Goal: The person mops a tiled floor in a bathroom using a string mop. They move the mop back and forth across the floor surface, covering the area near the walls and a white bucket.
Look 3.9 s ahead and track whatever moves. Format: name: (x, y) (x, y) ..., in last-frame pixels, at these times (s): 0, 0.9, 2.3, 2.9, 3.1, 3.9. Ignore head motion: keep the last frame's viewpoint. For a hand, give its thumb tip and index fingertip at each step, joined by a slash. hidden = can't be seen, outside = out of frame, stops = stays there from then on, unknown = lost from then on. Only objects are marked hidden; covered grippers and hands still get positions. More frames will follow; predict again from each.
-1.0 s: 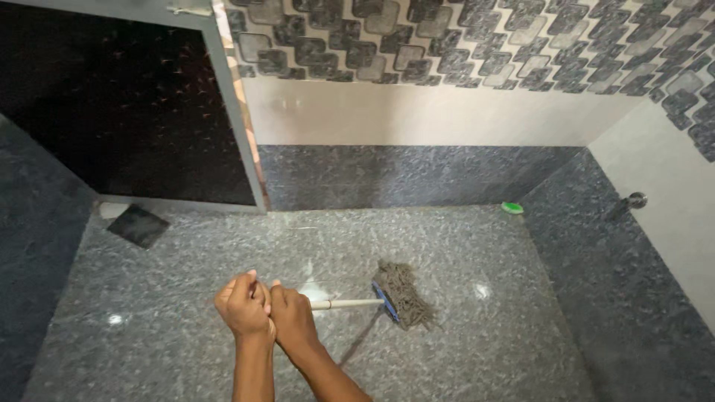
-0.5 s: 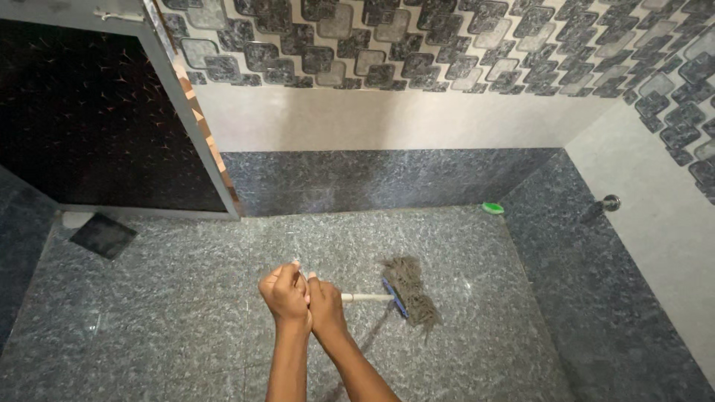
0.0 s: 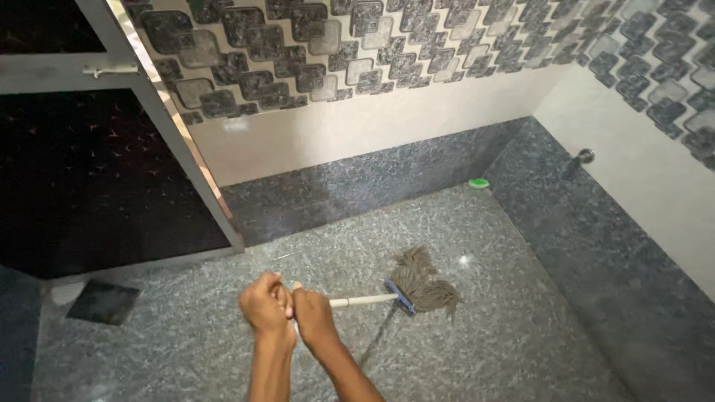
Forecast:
string mop with white handle and blue head: (401, 295) (351, 325) (496, 297) (452, 296) (438, 306) (515, 373)
left hand: (274, 274)/(275, 296) (213, 292)/(210, 314) (409, 273)/(413, 286) (345, 236)/(341, 253) (322, 228)/(315, 244) (428, 275)/(418, 291)
right hand: (298, 289)/(293, 310) (243, 303)/(241, 326) (412, 285)/(405, 306) (356, 255)/(347, 271) (328, 260)/(327, 266) (429, 299)/(416, 309)

